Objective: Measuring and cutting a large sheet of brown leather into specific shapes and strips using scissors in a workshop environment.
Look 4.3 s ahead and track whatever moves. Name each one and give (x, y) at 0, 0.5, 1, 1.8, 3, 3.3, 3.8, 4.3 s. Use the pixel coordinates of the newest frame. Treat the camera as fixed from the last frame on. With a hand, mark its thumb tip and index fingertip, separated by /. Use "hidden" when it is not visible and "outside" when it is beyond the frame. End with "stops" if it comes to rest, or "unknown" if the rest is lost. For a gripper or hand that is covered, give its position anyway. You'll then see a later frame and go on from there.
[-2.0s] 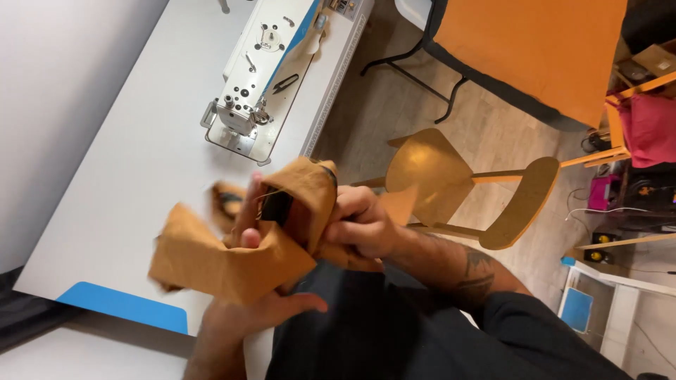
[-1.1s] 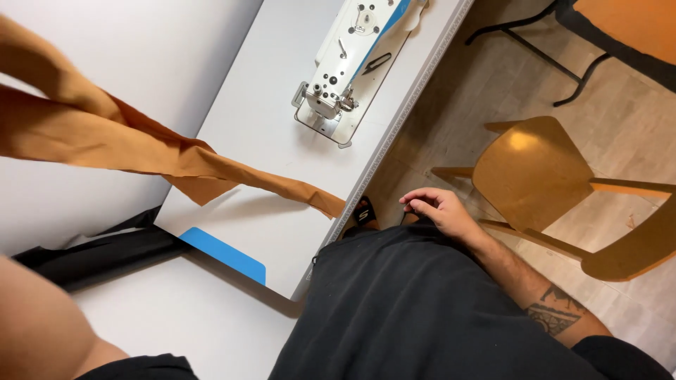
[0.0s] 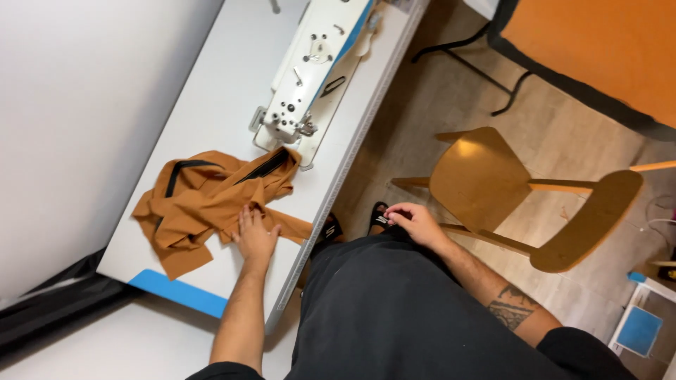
brown fabric piece with black zipper: (211, 206) (206, 186) stops
wooden chair: (502, 190) (502, 190) (502, 190) (502, 190) (502, 190) (522, 193) (505, 190) (448, 182)
left hand: (281, 228)/(258, 210) (285, 231)/(280, 215) (341, 228)/(345, 210) (413, 200)/(411, 186) (493, 209)/(490, 195) (593, 254)/(600, 234) (655, 276)/(661, 257) (655, 174)/(633, 162)
right hand: (391, 215)/(387, 210) (409, 229)/(404, 228) (426, 231)/(422, 228) (533, 212)/(525, 210) (584, 276)/(575, 272) (643, 317)/(634, 311) (672, 357)/(663, 351) outside

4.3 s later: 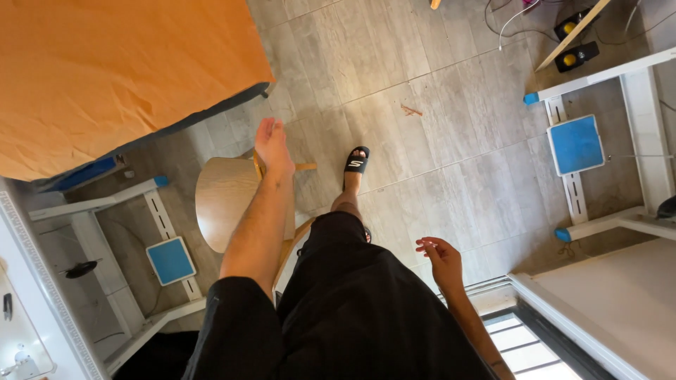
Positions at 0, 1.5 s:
left hand: (281, 124)/(267, 123) (239, 55)/(247, 50)
right hand: (426, 245)/(423, 241) (514, 78)/(507, 80)

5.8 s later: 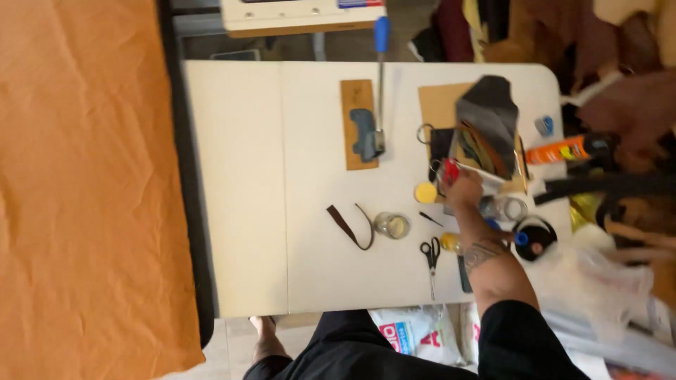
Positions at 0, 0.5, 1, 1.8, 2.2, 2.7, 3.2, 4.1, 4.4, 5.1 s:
red-handled scissors: (456, 171) (467, 153) (420, 195) (232, 341) (232, 326) (254, 325) (252, 337) (231, 336) (234, 335) (215, 341)
large orange-brown sheet: (90, 190) (90, 190) (110, 192) (100, 202) (124, 195) (132, 224) (137, 230) (129, 249) (128, 251) (121, 258)
right hand: (439, 180)/(460, 172) (458, 162)/(484, 161) (413, 203)/(420, 202) (245, 345)/(237, 336) (248, 334)/(238, 321) (273, 344)/(257, 316) (264, 357)/(260, 340) (239, 352)/(242, 341) (245, 348)/(247, 339) (227, 354)/(232, 346)

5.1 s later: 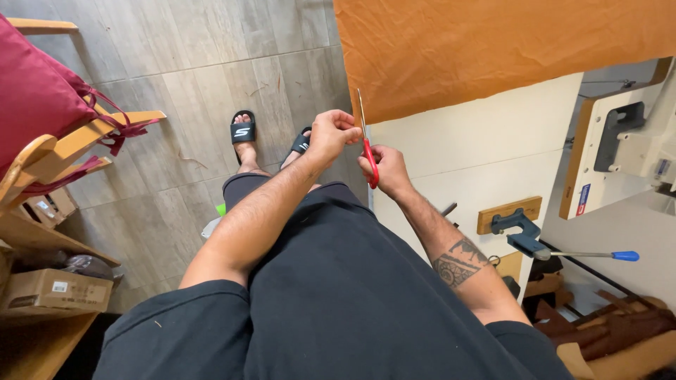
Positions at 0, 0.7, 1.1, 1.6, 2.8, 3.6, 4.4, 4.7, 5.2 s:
red-handled scissors: (367, 144) (363, 125) (364, 128) (364, 127) (360, 99) (362, 101) (356, 79) (356, 79) (353, 61)
large orange-brown sheet: (475, 47) (473, 41) (476, 34) (482, 33) outside outside outside outside outside
narrow orange-brown strip: (355, 114) (353, 110) (350, 97) (346, 103) (346, 83) (347, 59) (342, 62) (342, 60) (341, 52)
left hand: (362, 132)/(354, 123) (359, 134)/(353, 125) (355, 112)/(352, 87) (355, 78)/(353, 79) (352, 83)/(349, 84) (351, 42)/(349, 47) (344, 45)/(345, 53) stops
right hand: (359, 160)/(360, 159) (354, 142)/(358, 144) (358, 147)/(360, 146) (358, 145)/(360, 145) (352, 118)/(355, 118) (355, 120)/(357, 115) (348, 96)/(351, 95) (351, 100)/(354, 97) (344, 81)/(349, 83)

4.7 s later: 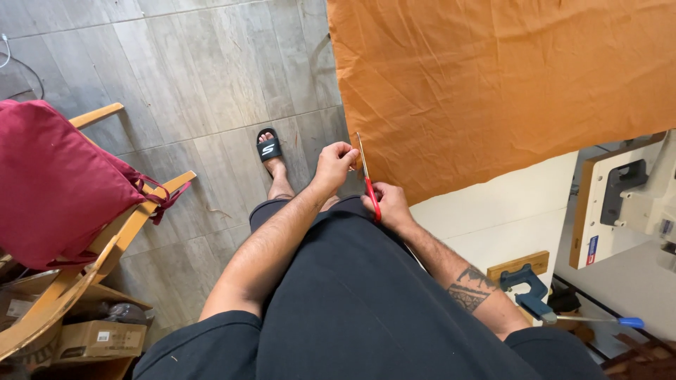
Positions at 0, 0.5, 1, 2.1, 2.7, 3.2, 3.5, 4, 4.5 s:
red-handled scissors: (368, 179) (364, 168) (361, 151) (357, 132) (356, 115) (351, 97) (350, 96) (348, 87) (346, 77)
large orange-brown sheet: (486, 84) (487, 78) (490, 77) (489, 67) (487, 65) (481, 62) (481, 52) (482, 50) (483, 42)
narrow orange-brown strip: (355, 163) (354, 158) (352, 146) (346, 115) (345, 117) (343, 96) (337, 68) (332, 61) (335, 66)
left hand: (357, 151)/(358, 156) (356, 153)/(356, 159) (356, 155)/(355, 160) (347, 100)/(348, 105) (348, 103)/(348, 106) (346, 103)/(349, 108) (347, 83)/(339, 60) (339, 53)/(340, 55) (337, 54)/(339, 58)
right hand: (363, 198)/(365, 194) (357, 186)/(361, 185) (353, 171)/(357, 169) (352, 151)/(354, 153) (350, 134)/(353, 134) (343, 116)/(348, 118) (346, 117)/(348, 119) (340, 110)/(342, 112) (339, 99)/(344, 101)

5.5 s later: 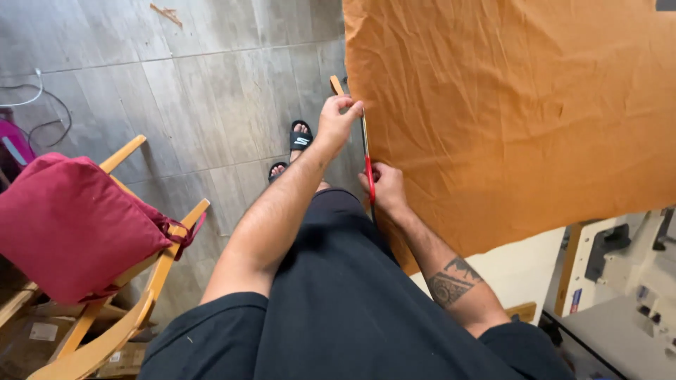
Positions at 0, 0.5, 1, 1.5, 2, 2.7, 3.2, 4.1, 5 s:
red-handled scissors: (368, 158) (367, 144) (366, 140) (363, 120) (360, 112) (358, 80) (352, 59) (346, 27) (476, 50)
large orange-brown sheet: (505, 121) (508, 98) (514, 81) (516, 75) (518, 71) (516, 68) (514, 67) (511, 63) (534, 69)
narrow orange-brown strip: (343, 97) (353, 118) (354, 121) (352, 121) (347, 84) (348, 84) (345, 74) (340, 72) outside
left hand: (361, 103)/(355, 103) (358, 108)/(354, 114) (357, 110)/(356, 115) (358, 112)/(356, 117) (348, 71)/(348, 75) (347, 72)/(348, 75) (347, 72)/(350, 77) (346, 73)/(345, 78) (209, 2)/(212, 5)
right hand: (361, 175)/(364, 174) (359, 162)/(362, 159) (359, 160)/(363, 157) (356, 139)/(359, 140) (351, 132)/(355, 133) (345, 97)/(351, 103) (336, 77)/(344, 84) (332, 43)/(343, 51) (450, 47)/(471, 49)

